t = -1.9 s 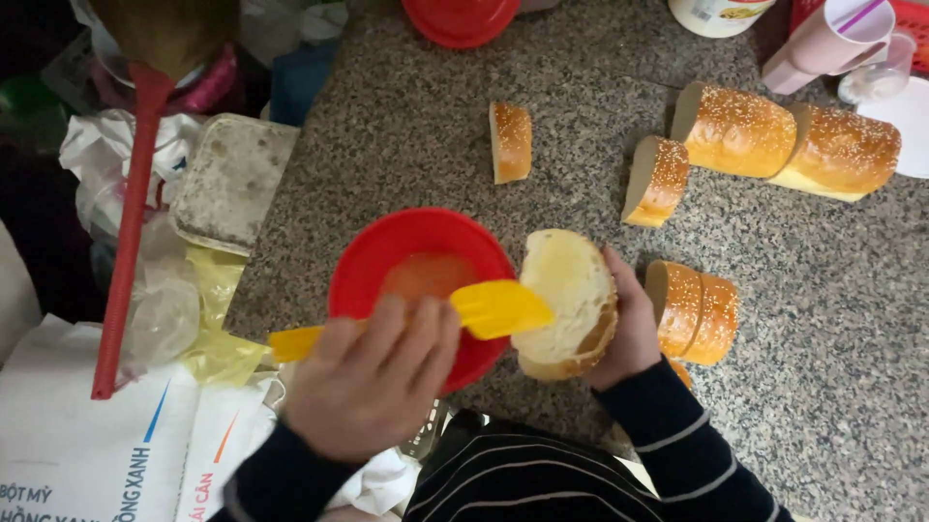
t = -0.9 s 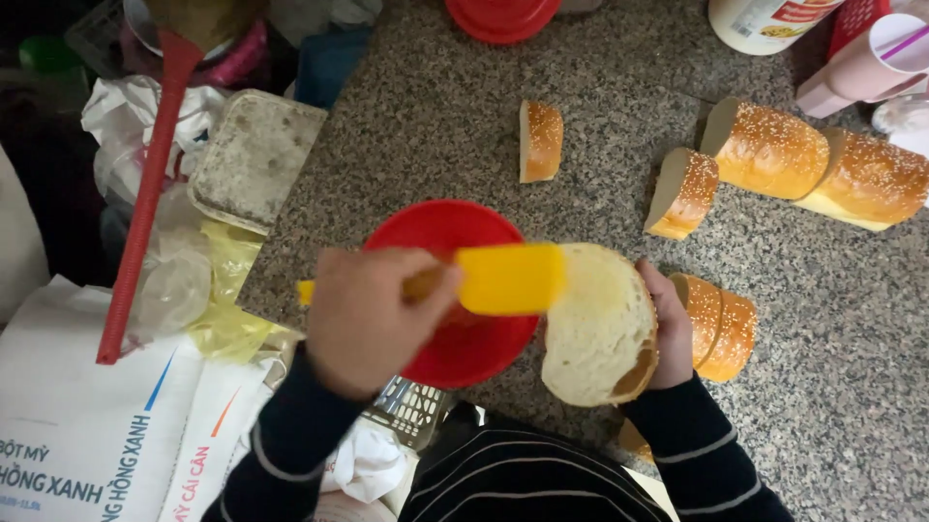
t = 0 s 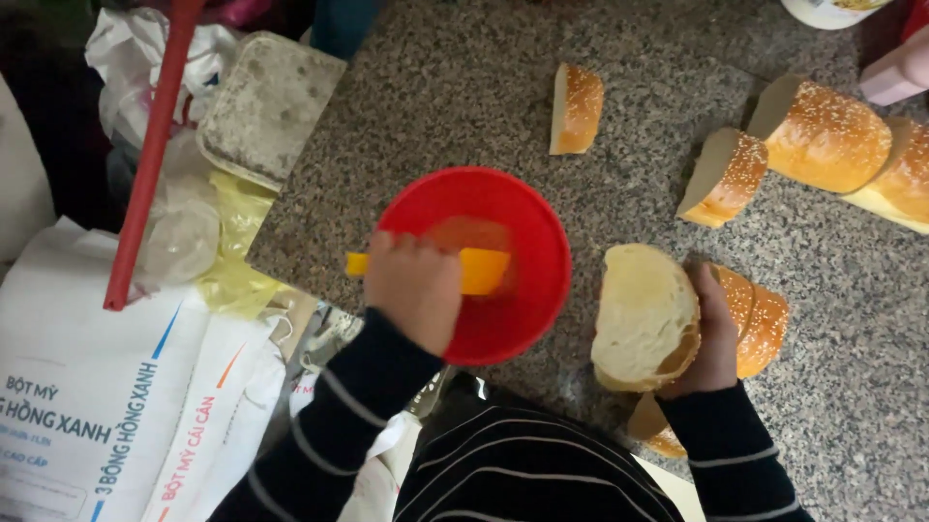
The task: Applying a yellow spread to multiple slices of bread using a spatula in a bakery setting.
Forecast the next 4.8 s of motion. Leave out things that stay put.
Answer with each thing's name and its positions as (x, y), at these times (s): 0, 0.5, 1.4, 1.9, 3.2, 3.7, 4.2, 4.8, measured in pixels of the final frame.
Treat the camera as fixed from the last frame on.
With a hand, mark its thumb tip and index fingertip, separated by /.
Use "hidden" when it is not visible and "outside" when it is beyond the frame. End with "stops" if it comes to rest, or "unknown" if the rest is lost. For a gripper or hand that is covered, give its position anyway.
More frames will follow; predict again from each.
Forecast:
yellow spatula: (438, 270) (453, 276) (464, 275) (462, 254) (570, 239) (495, 308) (499, 288) (440, 283)
sesame bread slice: (646, 318) (641, 309) (641, 309) (640, 287) (629, 332) (639, 314) (646, 311) (635, 239)
left hand: (448, 265)/(444, 270) (471, 288)/(474, 301) (465, 286)/(466, 297) (474, 261)/(467, 246) (632, 252)/(582, 234) (533, 304)/(489, 330) (539, 284)/(500, 300) (469, 280)/(442, 286)
right hand: (697, 264)/(639, 256) (693, 266)/(632, 254) (698, 279)/(637, 266) (704, 253)/(639, 243) (654, 259)/(581, 265) (694, 254)/(635, 262) (703, 253)/(632, 252) (650, 242)/(703, 207)

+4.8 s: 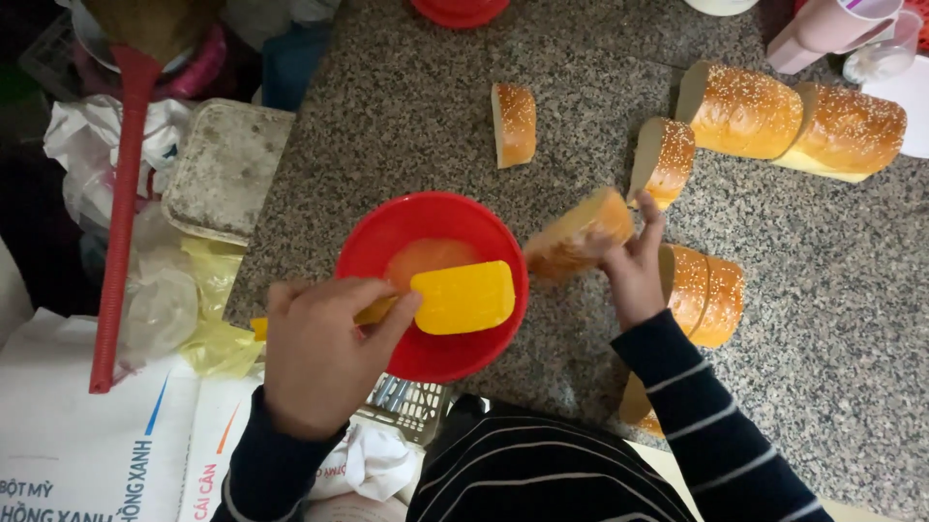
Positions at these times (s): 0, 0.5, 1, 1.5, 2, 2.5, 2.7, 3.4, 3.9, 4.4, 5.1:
yellow spatula: (395, 307) (376, 299) (412, 290) (420, 294) (423, 294) (439, 240) (465, 271) (448, 270) (415, 268) (405, 290) (419, 292)
sesame bread slice: (579, 235) (556, 254) (570, 253) (582, 297) (588, 302) (557, 283) (562, 286) (578, 321) (588, 316) (608, 307) (597, 304)
left hand: (419, 300)/(399, 311) (406, 290)/(385, 295) (430, 297)/(427, 297) (437, 309)/(440, 320) (427, 303)/(426, 309) (462, 227)/(446, 225) (490, 286)/(475, 262) (477, 262)/(447, 279) (440, 252)/(419, 276) (413, 290)/(411, 301) (437, 308)/(442, 320)
right hand: (590, 235)/(635, 195) (539, 296)/(586, 220) (573, 253)/(604, 195) (628, 240)/(588, 242) (633, 249)/(583, 254) (609, 223)/(549, 228) (613, 223)/(542, 226) (611, 238)/(560, 244) (618, 240)/(567, 247) (648, 247)/(597, 248) (636, 259)/(590, 254)

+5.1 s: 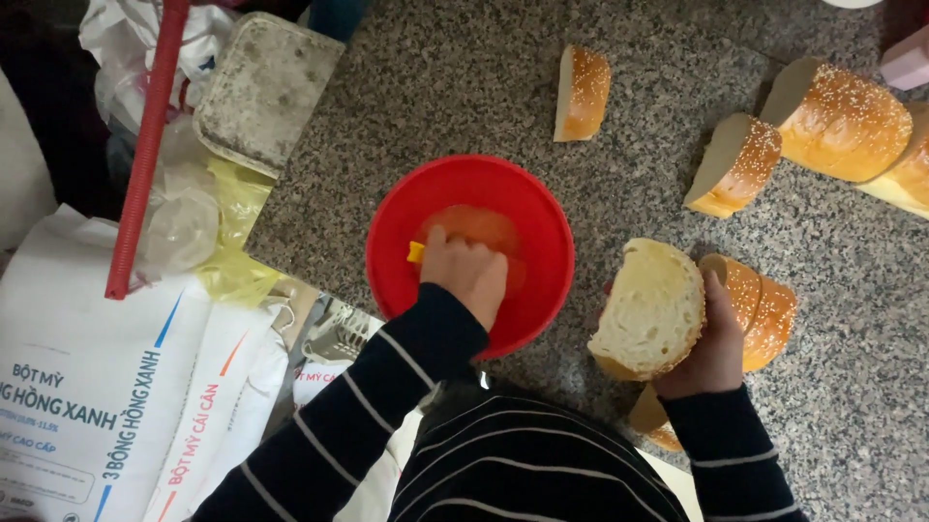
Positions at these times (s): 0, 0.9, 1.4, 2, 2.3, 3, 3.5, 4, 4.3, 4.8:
yellow spatula: (459, 261) (502, 248) (509, 291) (627, 253) (525, 301) (509, 305) (570, 338) (529, 288) (521, 284) (510, 282)
sesame bread slice: (649, 309) (664, 270) (684, 287) (676, 359) (712, 324) (730, 331) (751, 349) (894, 436) (765, 437) (746, 428)
left hand: (476, 281)/(477, 293) (515, 256)/(504, 254) (534, 292)/(503, 293) (679, 257)/(623, 261) (566, 298)/(512, 321) (550, 306)/(506, 308) (603, 339)/(559, 349) (552, 292)/(524, 292) (546, 287)/(516, 284) (533, 290)/(508, 280)
right hand: (706, 270)/(650, 254) (723, 238)/(645, 210) (707, 231)/(628, 227) (688, 288)/(644, 264) (749, 253)/(656, 247) (772, 268)/(693, 243) (787, 296)/(709, 264) outside/(895, 388) (774, 406)/(755, 391) (750, 396)/(742, 381)

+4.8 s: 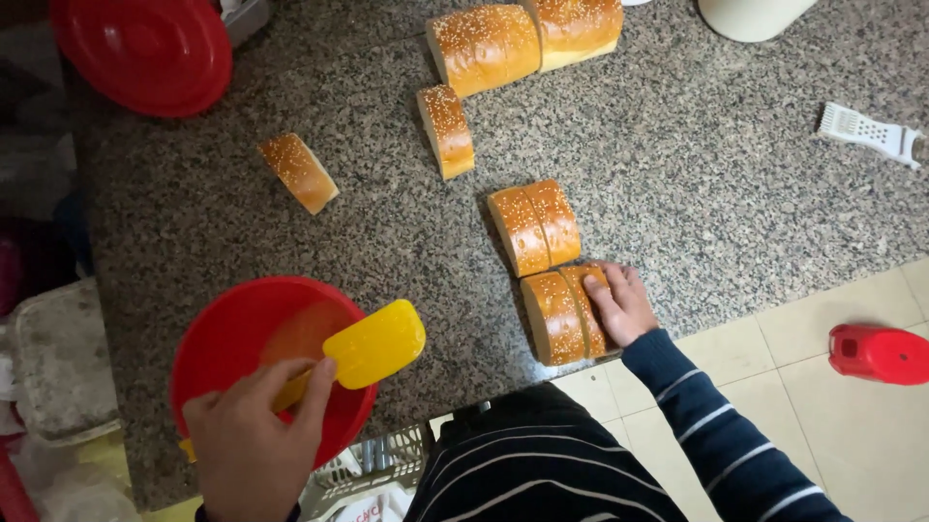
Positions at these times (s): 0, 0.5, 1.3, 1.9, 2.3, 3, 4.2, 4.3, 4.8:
yellow spatula: (311, 377) (248, 371) (221, 368) (177, 395) (130, 476) (273, 390) (268, 392) (249, 396) (202, 407)
sesame bread slice: (589, 310) (566, 309) stops
sesame bread slice: (446, 132) (446, 132) (394, 133) (380, 152) (388, 226) (413, 299) (421, 297) (418, 294) (381, 316)
left hand: (330, 368)/(314, 374) (268, 362)/(254, 358) (236, 367)/(220, 359) (195, 394)/(173, 382) (125, 487)/(151, 485) (286, 390)/(293, 394) (264, 394)/(277, 384) (240, 403)/(246, 387) (231, 400)/(211, 392)
right hand: (592, 277)/(589, 265) (552, 155)/(558, 143) (392, 153)/(394, 104) (367, 188)/(390, 109) (396, 188)/(369, 178) (397, 241)/(384, 261) (419, 237)/(396, 257) (417, 232)/(394, 247) (377, 245)/(339, 273)

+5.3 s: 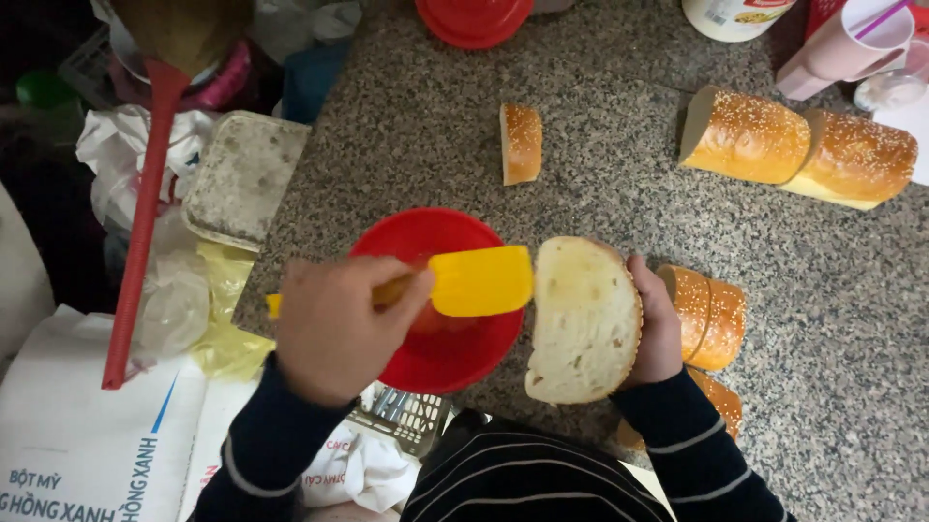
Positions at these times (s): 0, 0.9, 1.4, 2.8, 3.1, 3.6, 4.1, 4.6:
yellow spatula: (412, 290) (403, 302) (425, 308) (469, 322) (476, 323) (539, 279) (519, 328) (437, 308)
sesame bread slice: (584, 320) (604, 314) (592, 318) (590, 281) (580, 305) (591, 357) (582, 353) (599, 328)
left hand: (438, 281)/(412, 303) (414, 303)/(411, 299) (438, 324)/(441, 336) (507, 347)/(488, 316) (512, 330)/(477, 320) (569, 271)/(547, 284) (557, 335)/(516, 330) (470, 297)/(438, 304)
right hand: (639, 258)/(580, 244) (655, 263)/(599, 259) (644, 285)/(597, 274) (638, 244)/(579, 230) (628, 253)/(581, 239) (601, 284)/(572, 267) (596, 313)/(584, 271) (635, 257)/(581, 269)

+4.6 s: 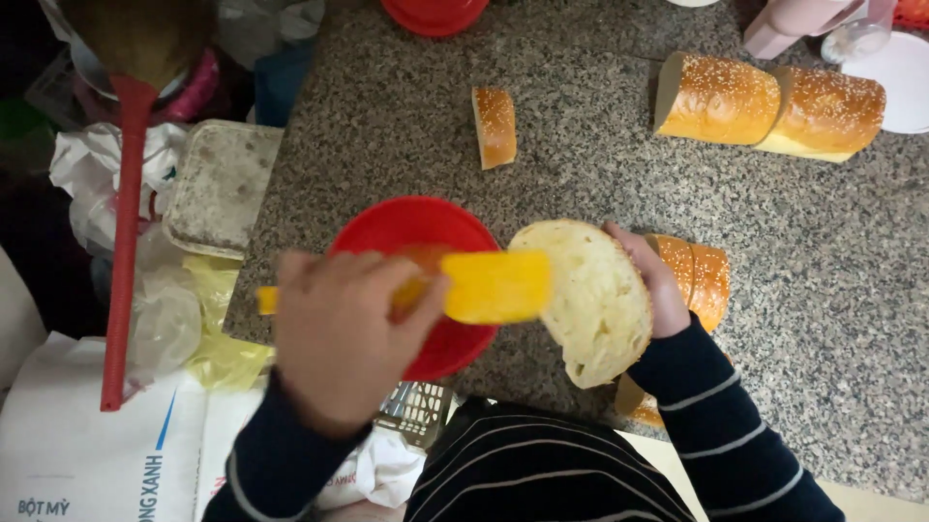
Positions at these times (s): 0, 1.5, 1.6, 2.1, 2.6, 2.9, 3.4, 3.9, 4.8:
yellow spatula: (418, 293) (358, 298) (369, 291) (402, 285) (412, 295) (409, 295) (393, 249) (408, 301) (436, 284)
sesame bread slice: (585, 300) (546, 247) (542, 243) (564, 267) (567, 297) (570, 297) (559, 283) (574, 272) (577, 297)
left hand: (449, 278)/(420, 289) (384, 286)/(364, 293) (388, 281)/(378, 288) (420, 302)/(424, 315) (419, 309)/(427, 323) (418, 312)/(417, 312) (400, 255)/(391, 242) (409, 315)/(425, 289) (457, 273)/(435, 295)
right hand: (613, 227)/(562, 244) (520, 286)/(576, 214) (518, 275)/(566, 201) (575, 265)/(595, 212) (600, 245)/(563, 254) (606, 246)/(565, 253) (598, 227)/(550, 231) (621, 216)/(563, 222) (610, 224)/(570, 244)

